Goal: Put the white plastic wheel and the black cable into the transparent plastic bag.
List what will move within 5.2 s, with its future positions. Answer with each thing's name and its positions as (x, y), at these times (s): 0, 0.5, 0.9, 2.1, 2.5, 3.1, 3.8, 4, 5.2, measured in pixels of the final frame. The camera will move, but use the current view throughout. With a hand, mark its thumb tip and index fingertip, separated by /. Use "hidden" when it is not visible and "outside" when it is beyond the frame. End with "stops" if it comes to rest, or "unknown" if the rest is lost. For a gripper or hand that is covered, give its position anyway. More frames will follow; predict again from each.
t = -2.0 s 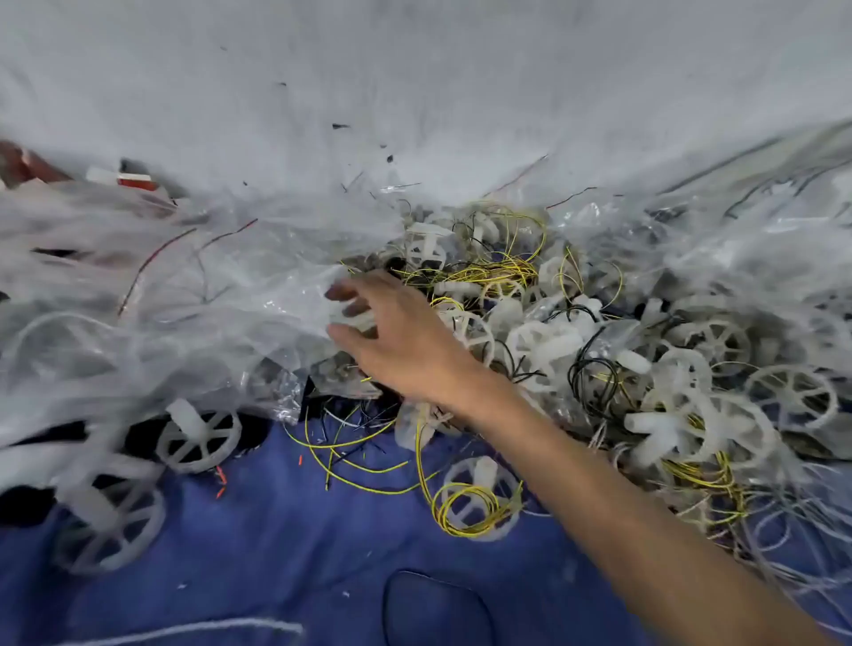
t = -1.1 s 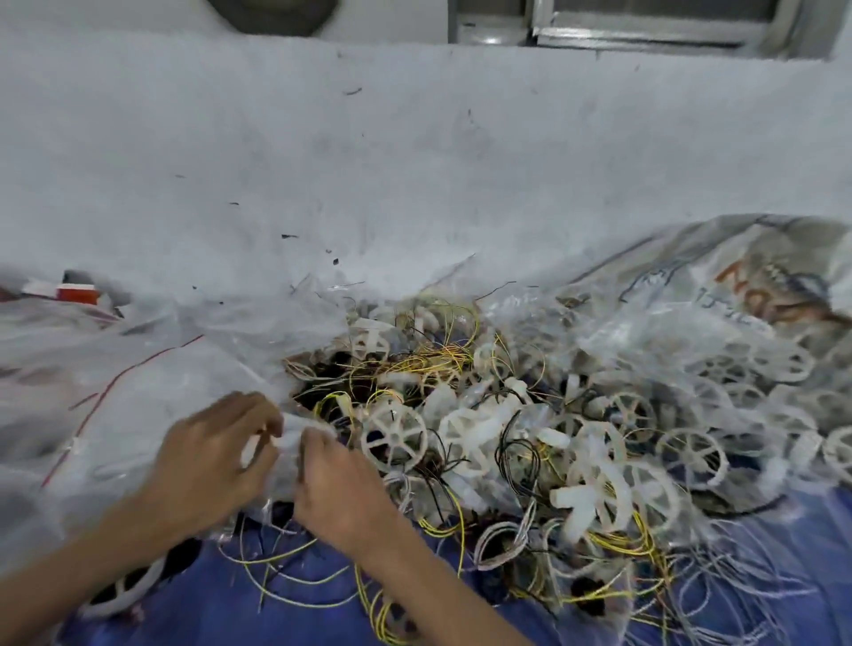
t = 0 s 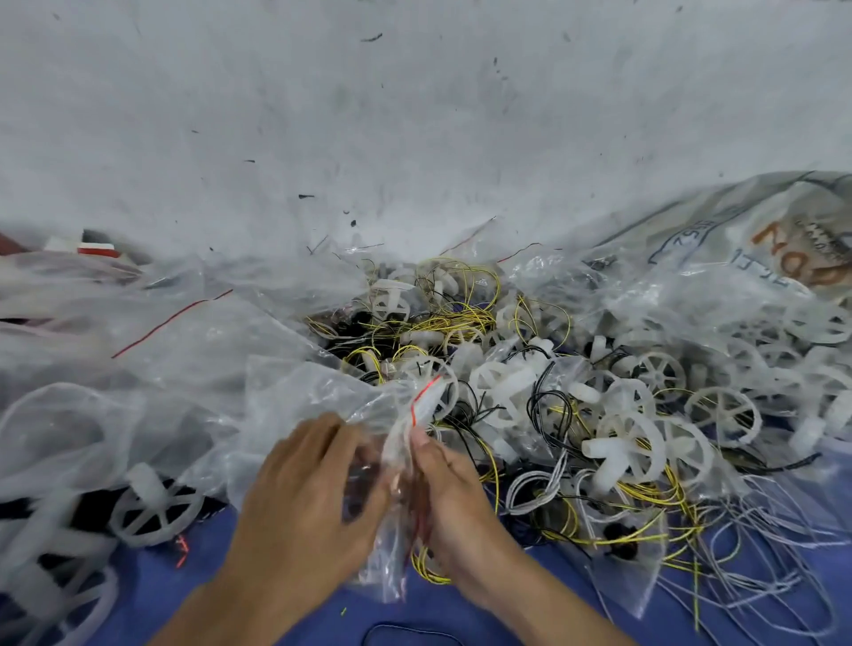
transparent zip bag with red seal: (326, 446) (319, 499) (329, 481) (308, 442) (345, 517) (363, 542) (345, 532) (347, 526) (354, 517)
white plastic spoked wheel: (430, 384) (430, 384) (430, 373) hidden hidden hidden (289, 590) (297, 581) (319, 562)
white plastic spoked wheel: (506, 389) (506, 389) (506, 389) (506, 389) (506, 389) (506, 389) (506, 389) (506, 389) (463, 423)
left hand: (396, 471)/(371, 466) (419, 405)/(394, 429) (370, 384)/(344, 391) (499, 388)/(481, 383) (528, 467)/(514, 429) (404, 418)/(396, 442) (423, 424)/(419, 424) (427, 412)/(421, 413) (443, 396)/(433, 395)
right hand: (401, 430)/(365, 470) (413, 414)/(383, 417) (421, 373)/(438, 326) unknown

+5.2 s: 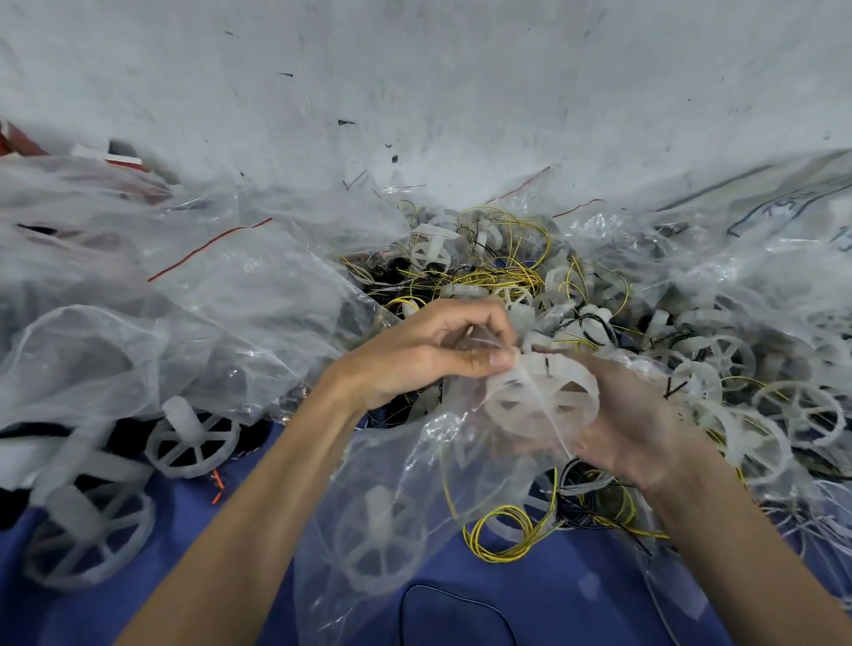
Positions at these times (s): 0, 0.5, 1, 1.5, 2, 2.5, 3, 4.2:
transparent zip bag with red seal: (413, 486) (423, 519) (428, 486) (420, 472) (415, 474) (412, 480) (437, 469) (426, 481)
white plastic spoked wheel: (379, 535) (362, 553) (351, 511) (352, 497) (345, 501) (339, 505) hidden hidden
white plastic spoked wheel: (541, 397) (431, 471) (382, 471) (404, 453) (400, 455) (396, 460) (421, 459) (408, 466)
coiled black cable: (522, 365) (522, 365) (522, 365) (522, 365) (522, 365) (551, 333) (573, 316) (553, 359)
left hand: (522, 364)/(512, 361) (580, 436)/(591, 431) (550, 456)/(545, 456) (521, 430)/(521, 437) (519, 426)/(506, 432) (520, 436)/(505, 438) (536, 296)/(545, 303) (534, 355)/(521, 378)
right hand: (533, 349)/(496, 371) (499, 479)/(502, 491) (479, 487)/(478, 502) (493, 336)/(463, 323) (530, 351)/(541, 331) (559, 340)/(553, 348) (618, 332)/(584, 340) (563, 352)/(528, 358)

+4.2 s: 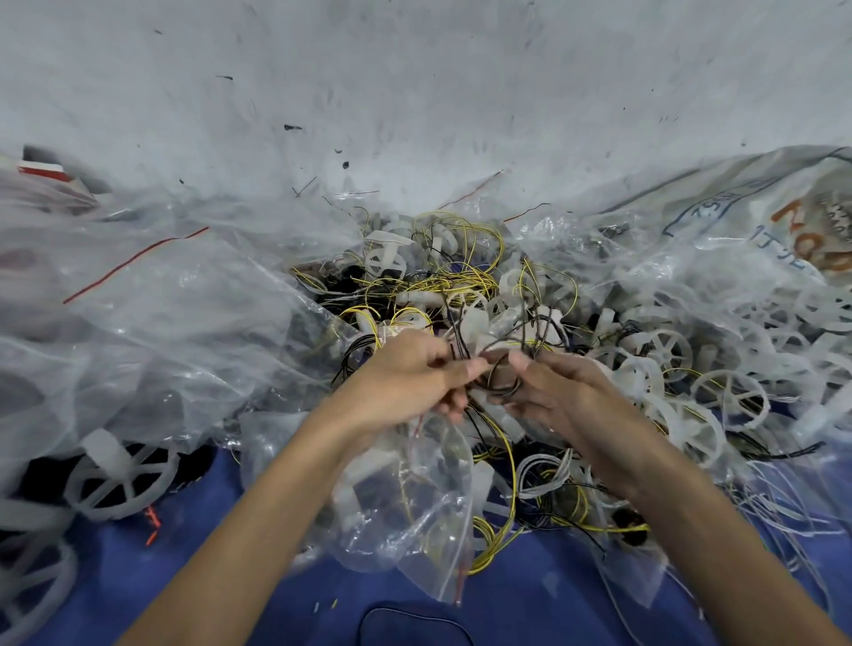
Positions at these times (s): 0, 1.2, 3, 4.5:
transparent zip bag with red seal: (379, 499) (369, 495) (354, 537) (339, 524)
white plastic spoked wheel: hidden (290, 531) hidden (262, 624)
white plastic spoked wheel: (359, 486) (349, 478) (276, 621) (308, 537)
coiled black cable: (495, 369) (549, 419) hidden hidden
coiled yellow cable: (486, 539) (486, 539) hidden (586, 280)
left hand: (484, 362)/(472, 386) (476, 410)/(461, 421) (473, 420)/(444, 435) (448, 381)/(445, 373)
right hand: (510, 358)/(478, 365) (536, 385)/(526, 390) (395, 469)/(385, 422) (594, 258)/(575, 266)

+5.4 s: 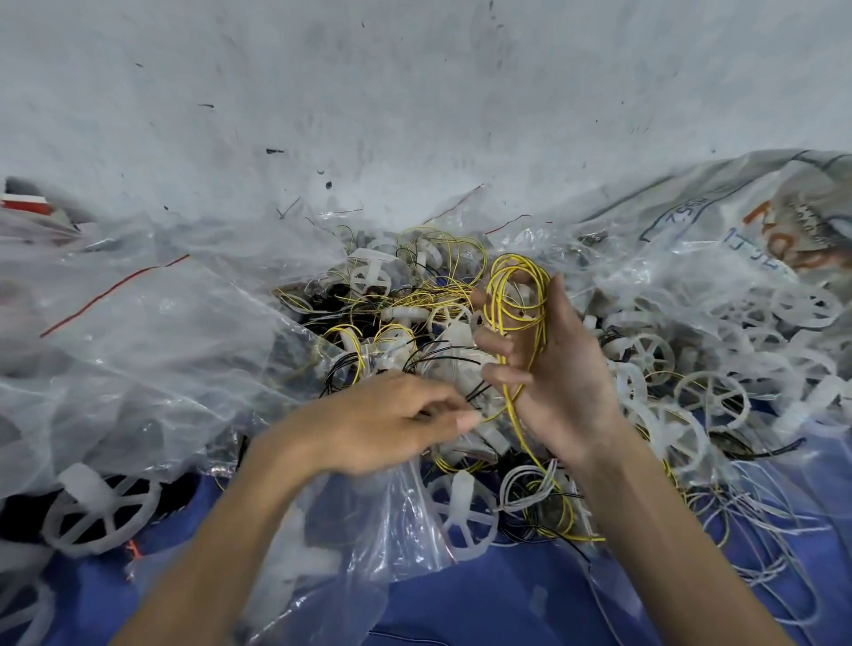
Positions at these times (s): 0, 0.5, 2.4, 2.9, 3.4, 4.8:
transparent zip bag with red seal: (333, 546) (312, 558) (383, 541) (339, 535) (330, 549) (339, 560)
white plastic spoked wheel: outside outside hidden (252, 625) (247, 637) outside
white plastic spoked wheel: (300, 559) (287, 561) hidden (318, 558) (316, 553) (322, 558)
coiled yellow cable: (515, 293) (495, 316) hidden (282, 532) (271, 556) (276, 555)
left hand: (482, 413)/(469, 434) (401, 438)/(397, 450) (513, 425)/(505, 440) (451, 408)/(434, 429) (430, 421)/(420, 438) (449, 440)/(434, 461)
right hand: (540, 274)/(487, 275) (514, 300)/(468, 312) unknown

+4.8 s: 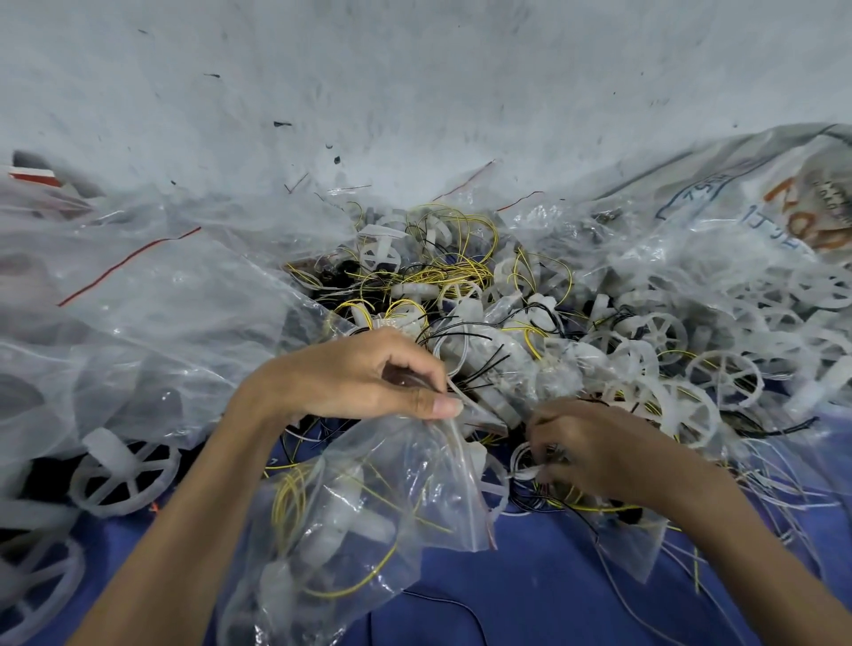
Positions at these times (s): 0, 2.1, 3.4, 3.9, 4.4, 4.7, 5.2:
transparent zip bag with red seal: (359, 519) hidden (390, 511) (384, 512) (368, 485) (363, 456) (415, 431)
white plastic spoked wheel: (276, 597) hidden hidden hidden (285, 516) (280, 516) (362, 506)
white plastic spoked wheel: (343, 517) hidden hidden (329, 560) (343, 547) (350, 515) (438, 480)
coiled black cable: hidden hidden hidden hidden (325, 596) (336, 574) (438, 536)
coiled yellow cable: (300, 513) hidden hidden (269, 588) (325, 596) (336, 574) (428, 530)
coiled white cable: (527, 462) (540, 375) hidden hidden hidden hidden (364, 519)
right hand: (527, 477)/(525, 455) (536, 384)/(501, 412) unknown

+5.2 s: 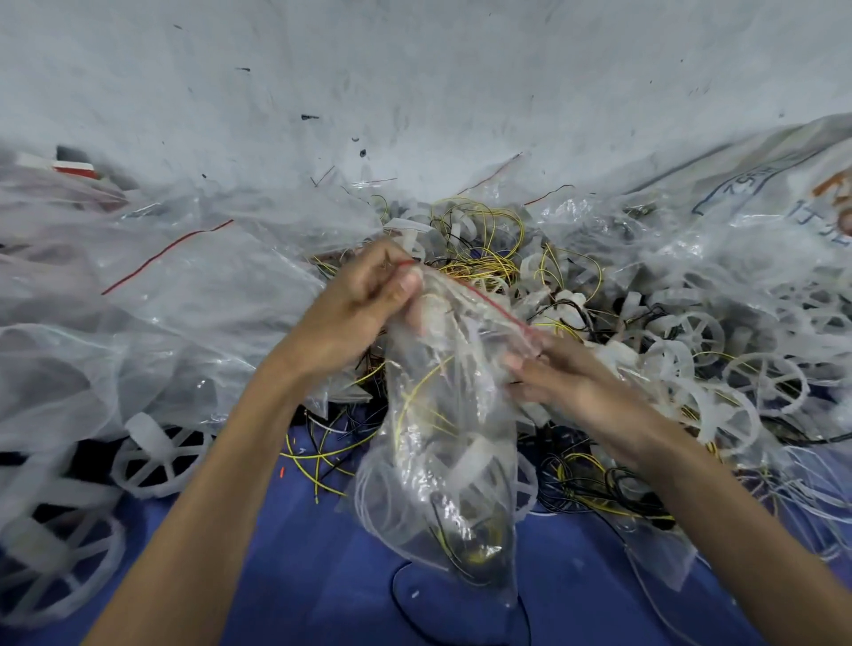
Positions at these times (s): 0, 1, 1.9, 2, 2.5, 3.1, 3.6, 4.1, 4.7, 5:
transparent zip bag with red seal: (446, 426) (350, 470) (291, 493) (291, 495) (343, 500) (370, 458) (357, 455) (365, 447) (366, 425) (303, 426)
white plastic spoked wheel: (469, 477) (288, 492) (267, 498) (267, 500) (281, 500) (302, 496) (320, 499) (327, 494) (361, 508) hidden
coiled black cable: (469, 533) hidden hidden hidden hidden (272, 552) (273, 560) (296, 542) (356, 572) hidden
coiled yellow cable: (459, 526) (326, 444) (231, 514) (231, 517) (248, 527) (278, 547) (277, 554) (290, 548) (352, 553) hidden
small clear packet with black round part: (426, 347) (426, 347) (426, 347) (422, 352) (457, 359) (472, 353) (398, 404) hidden hidden hidden
left hand: (423, 276)/(417, 285) (440, 410)/(430, 405) (465, 422)/(450, 424) (467, 430)/(461, 422) (452, 440)/(437, 442) (469, 346)/(466, 356) (461, 312)/(457, 322) (422, 303)/(432, 329) (365, 236)/(349, 271) (400, 239)/(377, 274)
right hand: (499, 353)/(480, 344) (502, 406)/(526, 296) (501, 318)/(487, 280) (421, 341)/(401, 312) (453, 365)/(437, 349) (450, 366)/(447, 347) (404, 400)/(380, 392) (457, 390)/(463, 426) (429, 416)/(407, 431) (331, 488)/(298, 489)

